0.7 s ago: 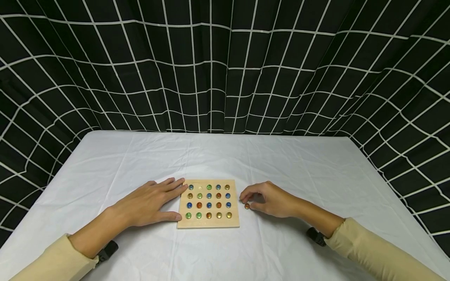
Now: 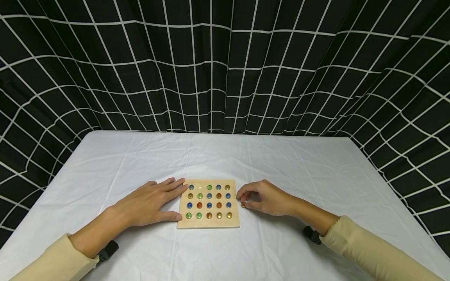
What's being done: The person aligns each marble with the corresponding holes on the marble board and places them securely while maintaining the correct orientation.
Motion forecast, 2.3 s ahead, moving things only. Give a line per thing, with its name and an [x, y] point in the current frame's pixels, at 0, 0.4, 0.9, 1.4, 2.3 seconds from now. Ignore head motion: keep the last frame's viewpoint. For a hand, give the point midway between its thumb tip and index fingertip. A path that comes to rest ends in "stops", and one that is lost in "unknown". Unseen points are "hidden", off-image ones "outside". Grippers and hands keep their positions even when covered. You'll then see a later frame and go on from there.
amber glass marble: [243, 205] [238, 196] [229, 187] [214, 184] [199, 186]
right hand: [245, 203] [242, 197] [231, 187] [215, 183] [201, 186]

